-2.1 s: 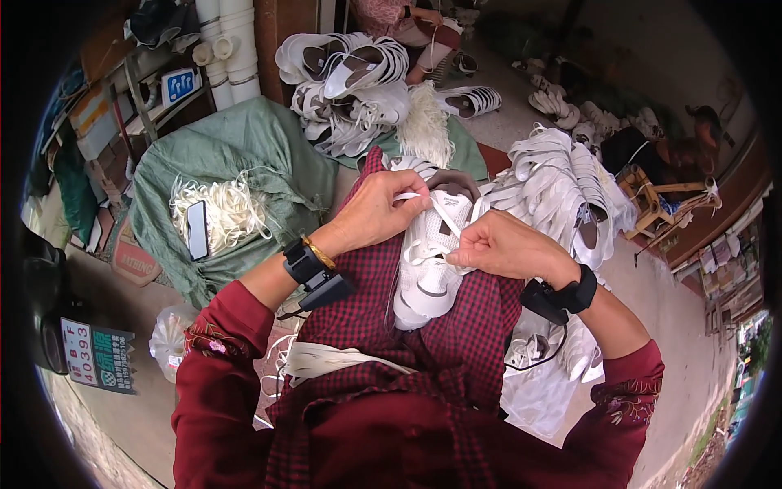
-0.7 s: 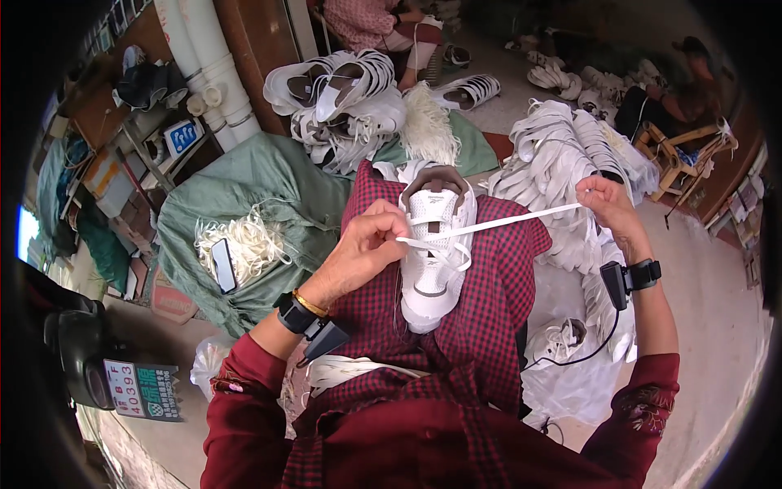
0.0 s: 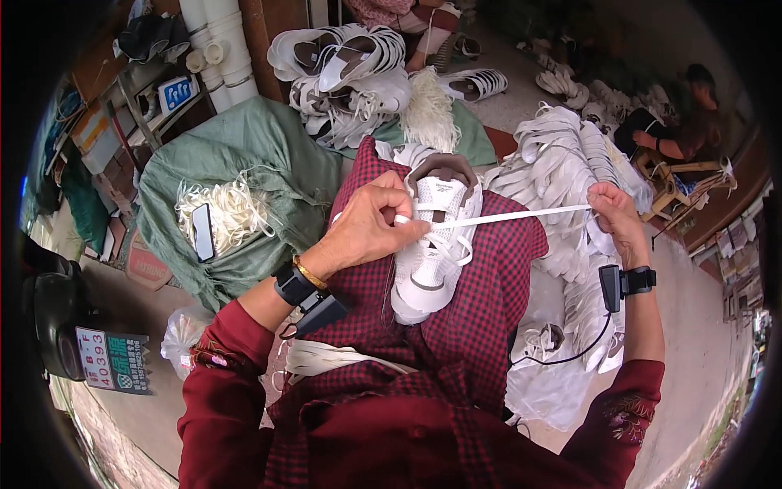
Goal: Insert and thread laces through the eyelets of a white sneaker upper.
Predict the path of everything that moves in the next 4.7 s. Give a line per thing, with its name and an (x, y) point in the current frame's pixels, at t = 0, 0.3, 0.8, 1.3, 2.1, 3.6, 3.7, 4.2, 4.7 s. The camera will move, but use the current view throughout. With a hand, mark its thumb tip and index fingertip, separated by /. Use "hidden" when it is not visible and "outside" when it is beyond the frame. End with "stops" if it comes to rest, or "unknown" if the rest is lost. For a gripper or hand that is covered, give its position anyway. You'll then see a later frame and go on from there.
flat white shoelace: (450, 227) (451, 227) (443, 226) (444, 228) (424, 222) (439, 225) (438, 225) (434, 230) (433, 230)
left hand: (420, 229)/(393, 225) (426, 227)/(407, 223) (395, 208)/(393, 197) (403, 218)/(401, 205) (308, 174)/(295, 187) (340, 199)/(339, 190) (306, 186)/(305, 178) (121, 168)/(122, 156) (327, 164)/(338, 154)
right hand: (588, 197)/(588, 193) (623, 191)/(621, 187) (522, 229)/(521, 203) (485, 249)/(500, 239) (473, 240)/(457, 207) (559, 220)/(557, 211) (580, 219)/(578, 210) (702, 220)/(703, 210) (528, 207)/(526, 198)

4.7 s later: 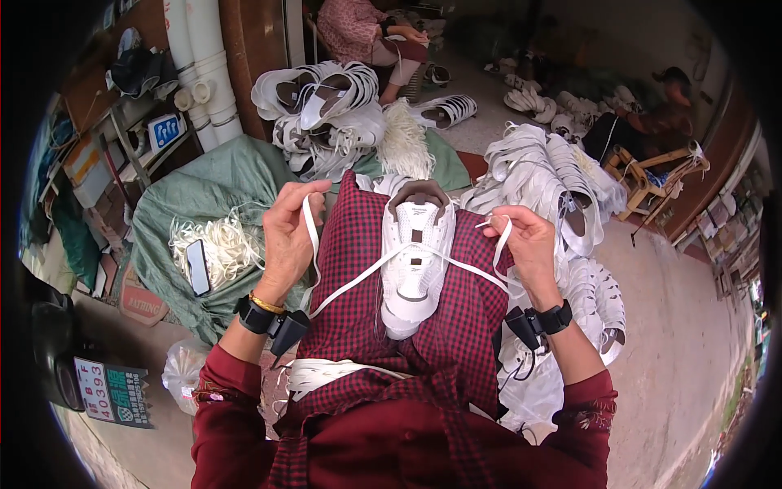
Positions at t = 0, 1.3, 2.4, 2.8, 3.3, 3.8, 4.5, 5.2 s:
flat white shoelace: (415, 247) (420, 248) (417, 258) (436, 248) (415, 251) (415, 251) (411, 252) (402, 260)
left hand: (318, 195)/(328, 185) (396, 239)/(405, 220) (395, 242)/(387, 239) (426, 227)/(422, 227) (373, 222)/(378, 223) (378, 240)/(380, 241) stops
right hand: (498, 219)/(496, 211) (445, 245)/(440, 231) (429, 232)/(444, 233) (419, 168)/(420, 182) (439, 233)/(438, 228) (450, 226)/(454, 228) (433, 238)/(432, 222) (427, 239)/(426, 231)

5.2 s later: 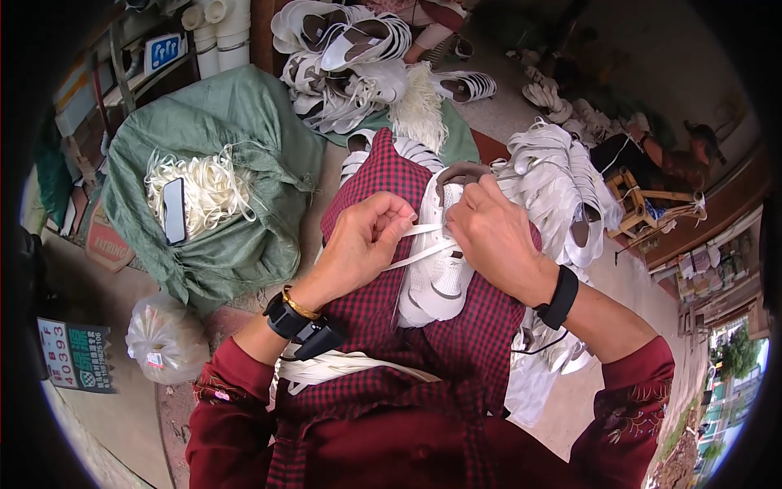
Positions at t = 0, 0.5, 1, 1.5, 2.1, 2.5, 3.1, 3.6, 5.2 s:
white sneaker upper: (439, 249) (440, 254) (451, 248) (452, 247) (450, 246) (458, 243) (442, 240) (451, 235) (444, 249)
flat white shoelace: (433, 246) (447, 245) (477, 247) (485, 259) (486, 262) (494, 263) (461, 257) (478, 263) (468, 241)
left hand: (409, 221)/(409, 222) (406, 223)/(411, 221) (421, 218)/(420, 211) (431, 212)/(432, 203) (427, 220)/(431, 214) (427, 269)/(429, 264) (429, 219)/(433, 215) (434, 217)/(436, 209) (445, 222)/(448, 215)
right hand: (463, 227)/(463, 219) (430, 151)/(429, 171) (501, 35)/(469, 105) (424, 431)/(442, 415) (392, 428)/(411, 407) (385, 380)/(424, 361) (284, 338)/(269, 311) (406, 260)/(406, 246) (476, 193)/(473, 179)

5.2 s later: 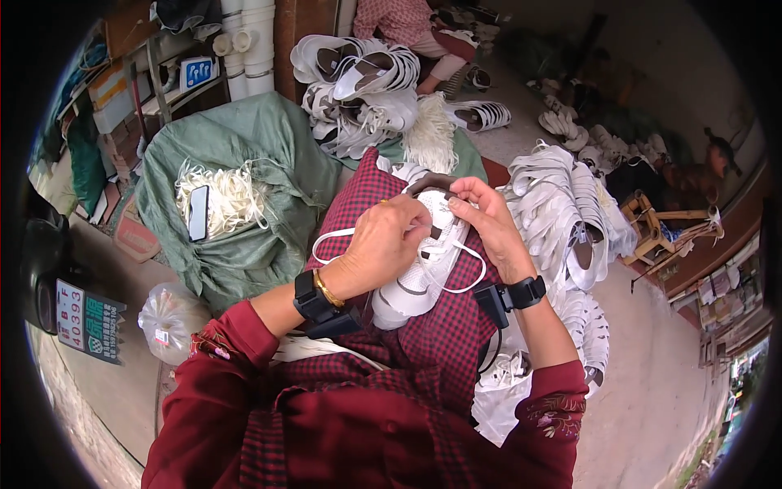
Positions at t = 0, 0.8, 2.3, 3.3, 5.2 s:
flat white shoelace: (442, 248) (427, 247) (435, 245) (432, 238) (432, 230)
left hand: (418, 229)/(421, 223) (428, 233)/(456, 189) (408, 255)/(426, 210) (404, 233)/(400, 215) (400, 228)/(401, 202)
right hand: (449, 203)/(449, 191) (467, 217)/(470, 200) (473, 229)/(480, 236) (490, 283)/(491, 278) (468, 242)/(471, 229)

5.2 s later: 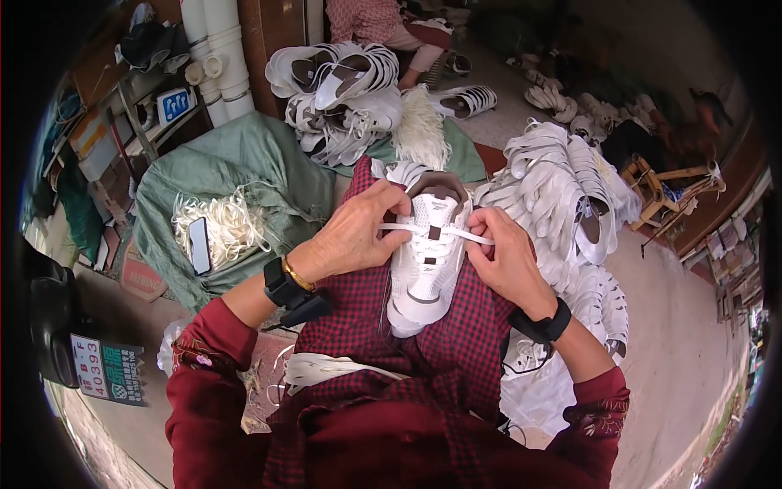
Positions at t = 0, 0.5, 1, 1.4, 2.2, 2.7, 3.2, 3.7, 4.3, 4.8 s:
flat white shoelace: (437, 232) (436, 233) (437, 234) (444, 248) (440, 235) (438, 235) (437, 236) (435, 237) (433, 239) (438, 235)
left hand: (404, 236)/(402, 209) (357, 221)/(362, 206) (172, 180)/(174, 171) (118, 203)/(120, 180) (397, 218)/(408, 210) (398, 222)/(404, 215) (402, 225)/(415, 212) (395, 217)/(409, 216) (410, 224)/(399, 214) (474, 165)/(469, 179)
right hand: (476, 240)/(477, 226) (492, 243)/(497, 232) (644, 243)/(642, 236) (690, 271)/(692, 260) (471, 237)/(473, 228) (459, 233)/(463, 215) (459, 234)/(455, 209) (474, 229)/(456, 216) (446, 224)/(460, 217) (449, 120)/(444, 143)

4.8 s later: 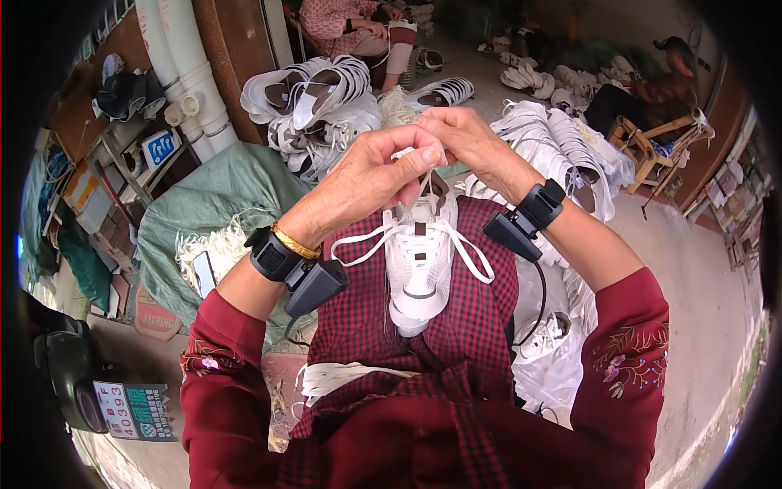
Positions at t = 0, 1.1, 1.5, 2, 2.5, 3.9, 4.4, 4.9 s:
flat white shoelace: (423, 231) (408, 224) (424, 220) (427, 220) (421, 225) (421, 217) (423, 221) (438, 228)
left hand: (442, 157)/(442, 172) (395, 159)/(408, 187) (300, 167)/(321, 185) (312, 203)/(303, 183) (377, 245)/(370, 235) (309, 205)/(309, 199) (295, 205)/(296, 200) (422, 202)/(430, 195)
right hand: (415, 120)/(417, 143) (429, 235)/(447, 231) (503, 202)/(514, 202) (493, 223)/(490, 198) (478, 223)/(476, 219) (590, 173)/(585, 165) (535, 187)/(531, 175) (452, 209)/(453, 203)

